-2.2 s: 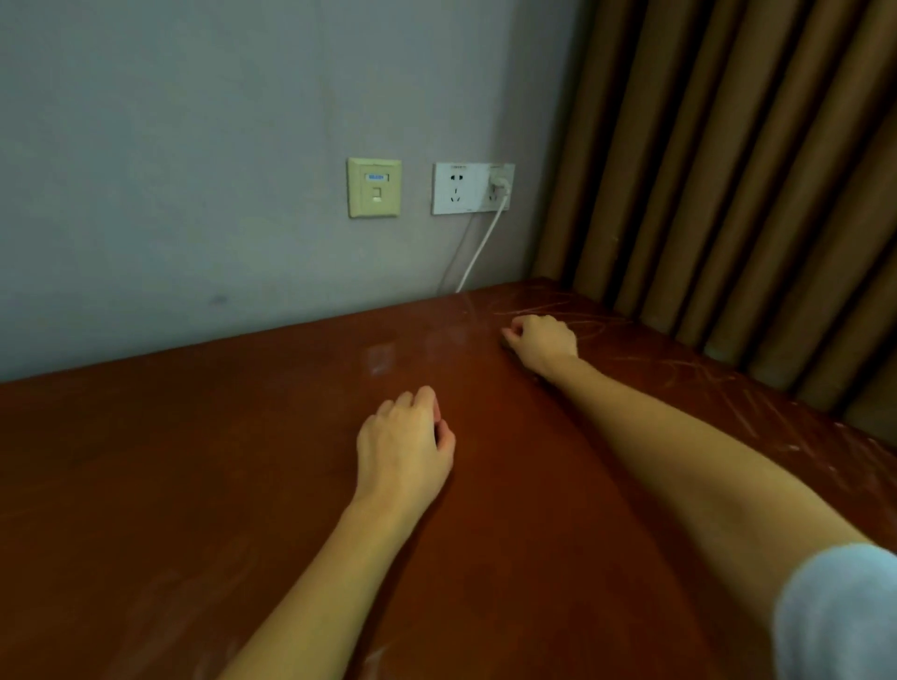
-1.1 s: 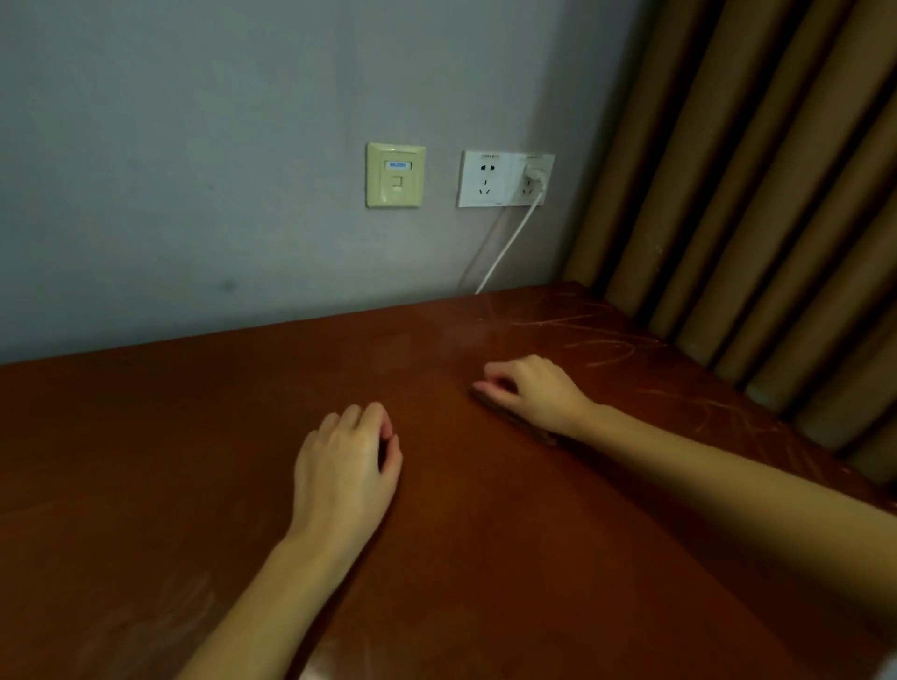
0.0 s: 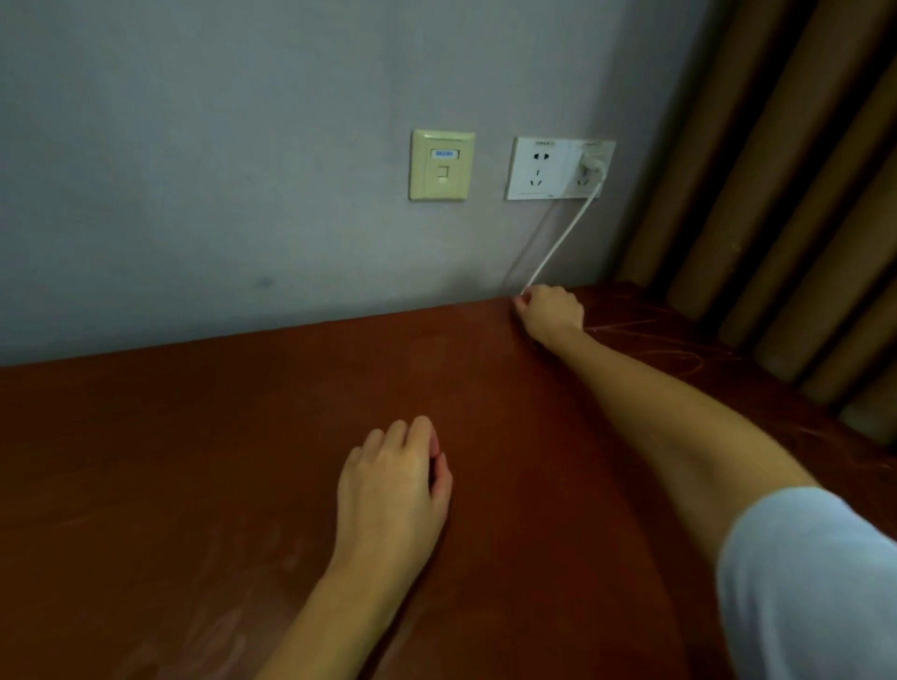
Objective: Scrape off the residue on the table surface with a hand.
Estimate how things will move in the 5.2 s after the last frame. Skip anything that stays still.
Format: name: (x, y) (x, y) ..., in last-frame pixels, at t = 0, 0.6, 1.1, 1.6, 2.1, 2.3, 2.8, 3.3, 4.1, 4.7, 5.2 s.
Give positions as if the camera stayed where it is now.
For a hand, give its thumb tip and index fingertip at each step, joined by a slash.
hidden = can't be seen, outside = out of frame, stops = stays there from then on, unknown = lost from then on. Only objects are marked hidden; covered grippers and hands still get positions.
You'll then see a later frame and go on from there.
left hand: (447, 441)/(443, 445) (450, 446)/(445, 449) (443, 464)/(437, 467) (442, 468)/(441, 465) (443, 470)/(442, 467) (448, 468)/(445, 463) (439, 467)/(437, 468) (453, 369)/(452, 370) (479, 343)/(477, 341) stops
right hand: (517, 298)/(527, 307) (532, 317)/(543, 330) (403, 327)/(419, 337) (538, 284)/(544, 294) (573, 328)/(588, 341) (573, 291)/(577, 299) (541, 317)/(553, 327) (575, 297)/(586, 311) (561, 301)/(570, 316) (574, 271)/(583, 280) (616, 279)/(618, 289)

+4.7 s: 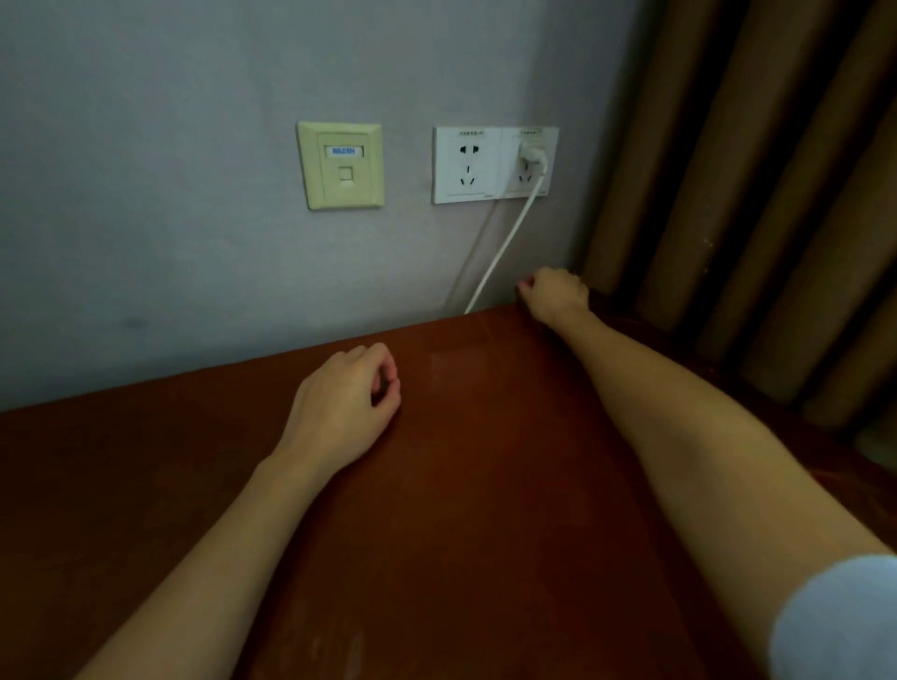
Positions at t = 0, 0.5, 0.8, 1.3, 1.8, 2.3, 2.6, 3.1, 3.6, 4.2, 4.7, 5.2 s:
right hand: (524, 281)/(537, 291) (573, 288)/(579, 299) (500, 283)/(511, 290) (609, 287)/(613, 303) (574, 313)/(576, 321) (510, 292)/(517, 298) (616, 311)/(621, 324) (583, 299)/(587, 315) (638, 303)/(642, 321) (669, 318)/(672, 333) (490, 363)/(498, 374) (537, 321)/(541, 330)

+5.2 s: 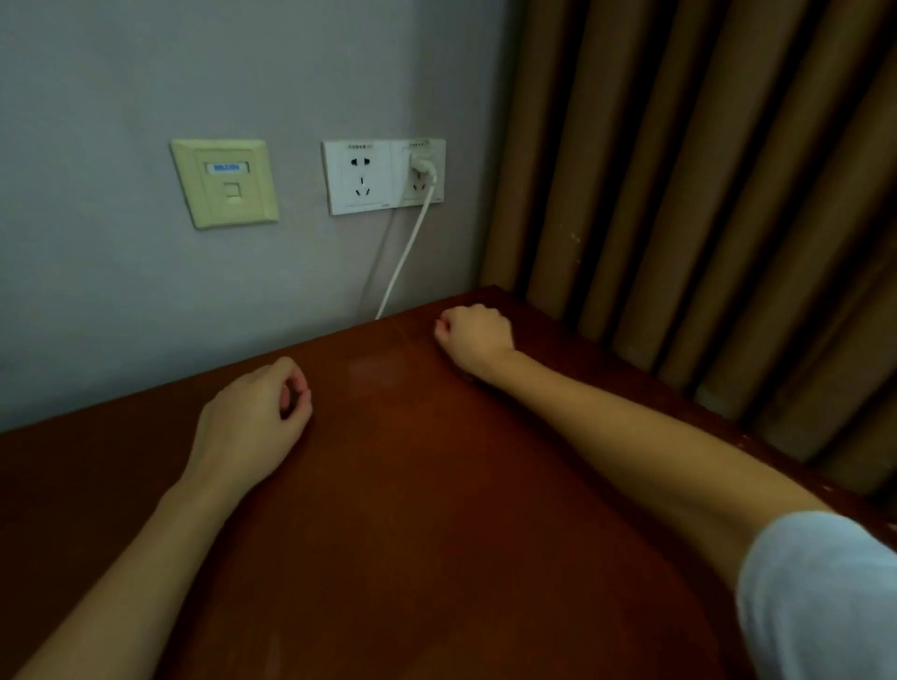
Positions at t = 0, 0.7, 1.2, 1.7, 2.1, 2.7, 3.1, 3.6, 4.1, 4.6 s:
left hand: (306, 395)/(301, 392) (308, 394)/(301, 391) (307, 398)/(301, 393) (307, 395)/(302, 392) (306, 397)/(302, 394) (305, 404)/(302, 402) (494, 545)/(486, 548) (527, 565)/(517, 570) (524, 574)/(516, 583) (527, 573)/(517, 579)
right hand: (441, 321)/(447, 328) (489, 307)/(494, 317) (554, 347)/(562, 364) (434, 356)/(445, 369) (536, 390)/(555, 411) (503, 523)/(532, 548) (514, 405)/(518, 415) (582, 404)/(589, 429) (566, 497)/(601, 524) (530, 398)/(534, 414)

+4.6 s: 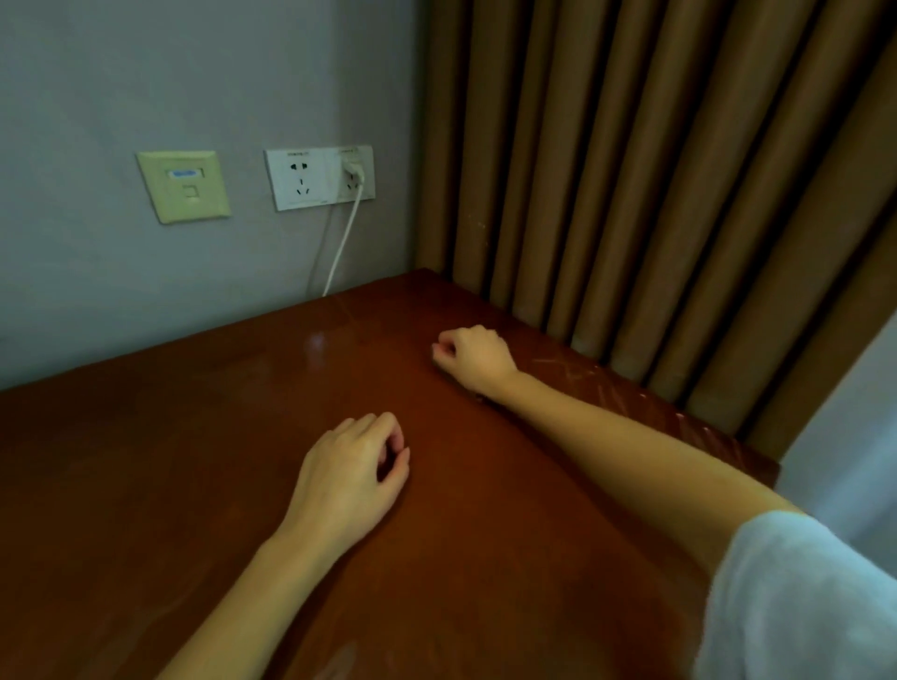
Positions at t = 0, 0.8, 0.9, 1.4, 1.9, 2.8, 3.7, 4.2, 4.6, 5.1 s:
right hand: (435, 346)/(442, 360) (448, 369)/(461, 386) (484, 380)/(504, 395) (477, 321)/(480, 327) (537, 333)/(544, 349) (493, 315)/(498, 324) (475, 357)/(478, 369) (537, 419)/(559, 438) (468, 400)/(478, 418) (563, 350)/(569, 371)

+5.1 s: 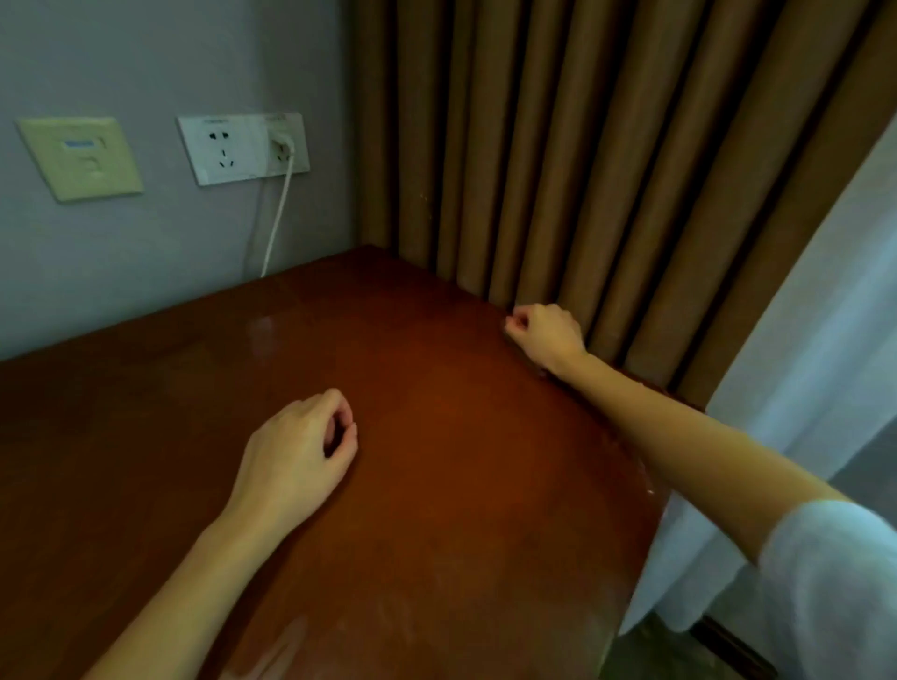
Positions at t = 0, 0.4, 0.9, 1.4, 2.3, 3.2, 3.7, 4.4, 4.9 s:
right hand: (509, 319)/(516, 338) (436, 435)/(464, 456) (497, 310)/(499, 321) (548, 350)/(564, 371) (552, 321)/(559, 341) (502, 346)/(506, 354) (545, 469)/(559, 493) (545, 453)/(569, 477) (488, 363)/(496, 375)

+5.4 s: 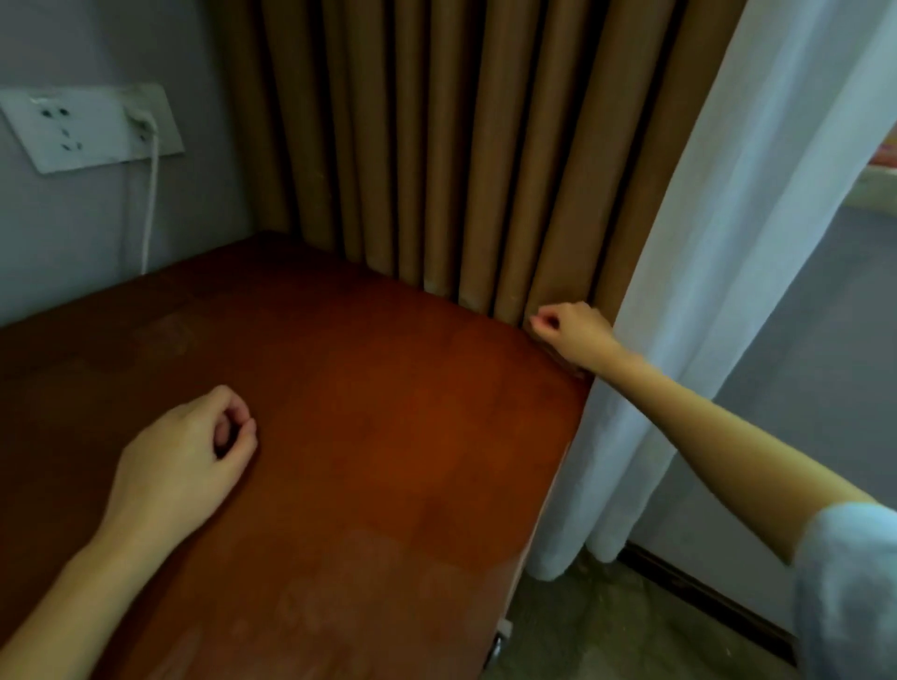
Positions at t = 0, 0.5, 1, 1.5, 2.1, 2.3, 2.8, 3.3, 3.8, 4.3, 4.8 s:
left hand: (253, 425)/(246, 428) (250, 431)/(247, 432) (252, 426)/(248, 430) (227, 450)/(222, 454) outside outside unknown
right hand: (531, 319)/(545, 339) (488, 410)/(512, 432) (564, 341)/(580, 366) (504, 406)/(517, 419) outside outside (259, 497)/(280, 471) outside unknown

